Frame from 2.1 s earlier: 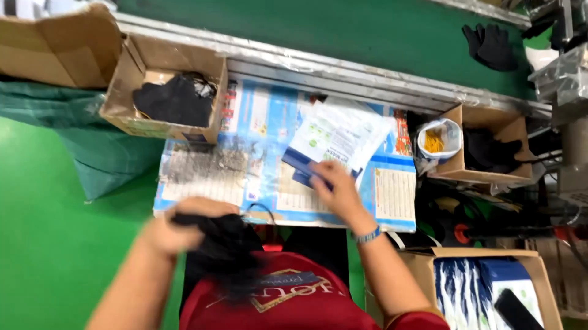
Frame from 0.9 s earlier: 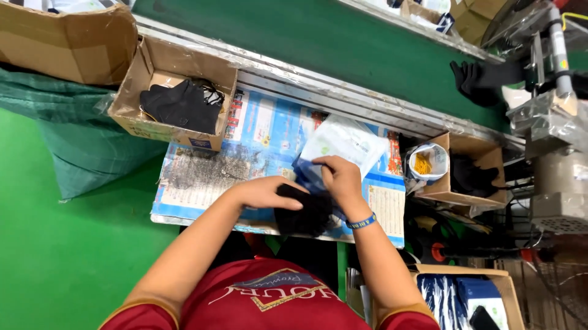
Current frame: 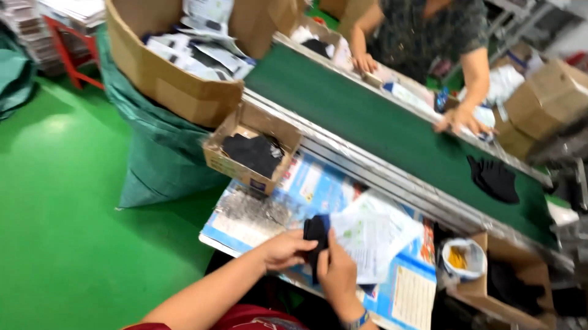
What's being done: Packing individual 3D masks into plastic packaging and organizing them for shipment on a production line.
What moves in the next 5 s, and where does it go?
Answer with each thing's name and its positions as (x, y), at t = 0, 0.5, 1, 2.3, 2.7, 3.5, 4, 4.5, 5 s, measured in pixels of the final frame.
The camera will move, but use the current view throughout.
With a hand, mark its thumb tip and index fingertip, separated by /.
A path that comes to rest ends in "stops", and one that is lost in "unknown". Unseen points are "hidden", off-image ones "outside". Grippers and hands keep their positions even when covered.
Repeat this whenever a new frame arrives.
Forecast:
stack of black masks: (315, 243) (295, 290) hidden hidden hidden hidden hidden hidden hidden
white and blue mask pouch: (356, 246) (316, 304) (318, 292) (208, 33) hidden hidden hidden hidden hidden
left hand: (314, 241)/(325, 238) (295, 317)/(297, 316) (318, 282)/(317, 268) (277, 225)/(279, 219) (281, 242)/(284, 235) (252, 227)/(254, 215) (256, 224)/(255, 213) (261, 221)/(258, 214) (262, 220)/(261, 215)
right hand: (320, 253)/(326, 231) (317, 300)/(311, 267) (329, 278)/(328, 274) (382, 275)/(400, 271) (379, 271)/(395, 266) (377, 270)/(401, 269) (374, 270)/(396, 269) stops

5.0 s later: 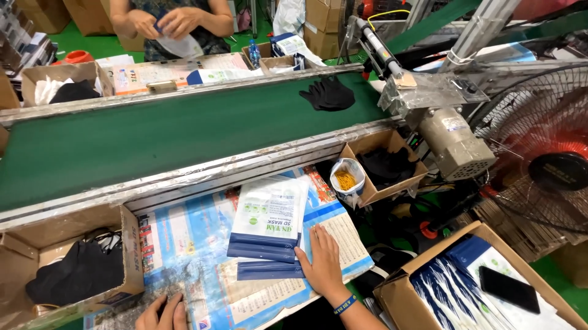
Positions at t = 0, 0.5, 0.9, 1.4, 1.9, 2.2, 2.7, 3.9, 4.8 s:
stack of black masks: (328, 94) (328, 94) (251, 115) (222, 134) (234, 133) (234, 222) (217, 294) (239, 301) (268, 293)
left hand: (180, 302)/(177, 297) (188, 310)/(183, 301) (188, 311)/(184, 303) (206, 157)/(187, 159) (235, 143)/(206, 116) (231, 240)/(191, 182) (222, 304)/(166, 263) (243, 306)/(223, 276) (273, 279)/(270, 246)
right hand: (297, 250)/(313, 228) (305, 136)/(313, 117) (258, 128)/(269, 123) (241, 139)/(259, 122) (256, 133)/(257, 125) (264, 230)/(246, 205) (241, 292)/(230, 276) (246, 308)/(249, 281) (275, 244)/(278, 241)

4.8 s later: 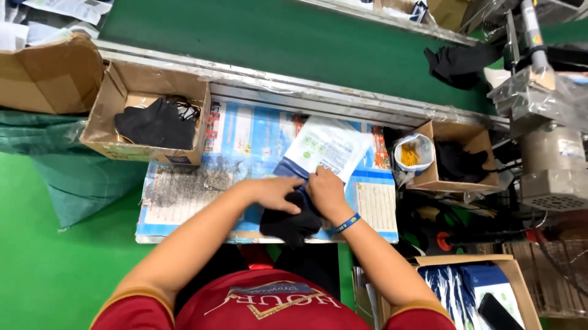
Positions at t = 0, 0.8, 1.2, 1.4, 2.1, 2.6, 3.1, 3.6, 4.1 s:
stack of black masks: (290, 220) (285, 183) (270, 179) (235, 155) (268, 203) (269, 196) (262, 235) hidden hidden
white and blue mask pouch: (318, 154) (321, 165) (335, 175) (329, 163) (313, 189) (302, 180) (285, 254) (276, 249) (296, 247)
left hand: (297, 211)/(305, 181) (282, 173)/(296, 159) (271, 170)/(275, 156) (223, 149)/(236, 133) (276, 190)/(275, 181) (271, 202)/(285, 192) (277, 262)/(284, 250) (272, 239)/(266, 233) (276, 239)/(269, 235)
right hand: (310, 182)/(314, 180) (317, 164)/(307, 157) (286, 179)/(285, 154) (319, 166)/(331, 135) (274, 197)/(278, 171) (287, 200)/(287, 177) (278, 261)/(270, 213) (287, 223)/(287, 222) (313, 226)/(312, 223)

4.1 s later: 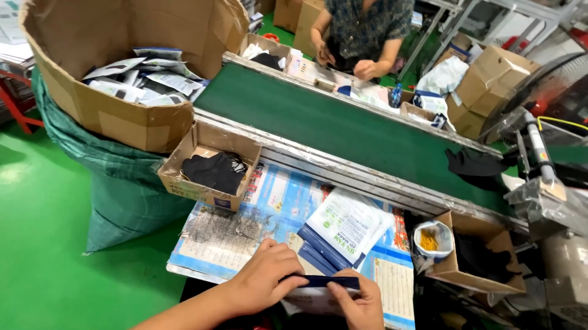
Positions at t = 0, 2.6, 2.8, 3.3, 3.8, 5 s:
stack of black masks: (475, 168) (475, 168) (475, 168) (352, 126) (359, 131) (282, 270)
left hand: (301, 284)/(295, 280) (247, 239)/(247, 236) (247, 248)/(246, 242) (266, 239)/(265, 234) (338, 138)/(317, 129) (251, 268)/(260, 241)

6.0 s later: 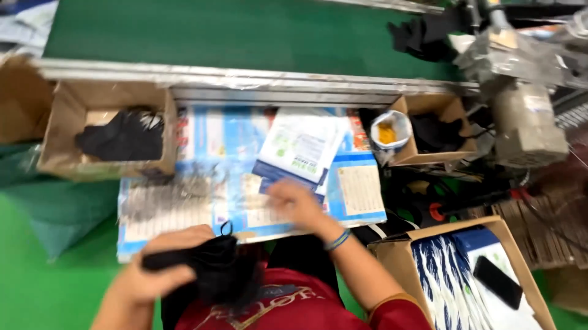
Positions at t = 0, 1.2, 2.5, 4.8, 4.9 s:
stack of black masks: (210, 270) (272, 227) (231, 190) hidden hidden
white and blue mask pouch: (298, 149) (284, 144) (295, 176) (279, 256) (287, 254)
left hand: (208, 252)/(222, 235) (276, 219)/(281, 206) (240, 177)/(243, 160) unknown
right hand: (270, 212)/(268, 204) (285, 175)/(289, 174) (251, 193)/(249, 165) (301, 256)/(300, 250) (319, 236)/(313, 237)

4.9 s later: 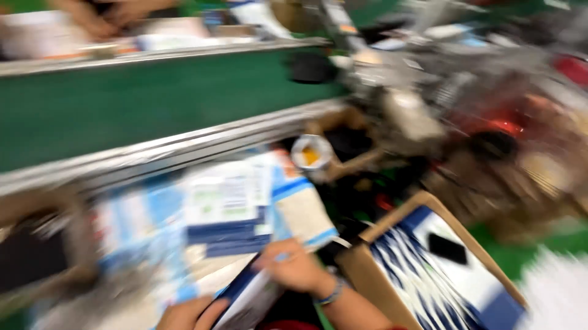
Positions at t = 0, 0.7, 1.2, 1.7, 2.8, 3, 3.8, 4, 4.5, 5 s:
white and blue mask pouch: (246, 295) outside outside outside hidden hidden hidden hidden hidden hidden
stack of black masks: (311, 67) (311, 67) (311, 67) (137, 79) (183, 241) (174, 264) (171, 271) (175, 259) (186, 279) (226, 272)
white and blue mask pouch: (222, 202) (222, 202) (222, 202) (222, 202) (222, 202) (222, 202) (222, 202) (222, 202) (208, 198) (214, 191)
left hand: (221, 306)/(217, 307) (113, 266)/(99, 251) (121, 286)/(103, 272) (126, 206)/(108, 190) (161, 262)/(135, 213) (163, 274)/(141, 233) (167, 277)/(154, 259) (153, 293)/(139, 254) (183, 285)/(187, 260) (215, 270)/(220, 256)
right hand: (263, 265)/(258, 268) (281, 213)/(284, 204) (257, 101)/(273, 79) (165, 102)/(176, 93) (200, 261)/(181, 229) (182, 258)/(176, 245) (185, 266)/(184, 254) (188, 282)/(179, 267) (222, 228)/(226, 225) (220, 208)/(217, 200)

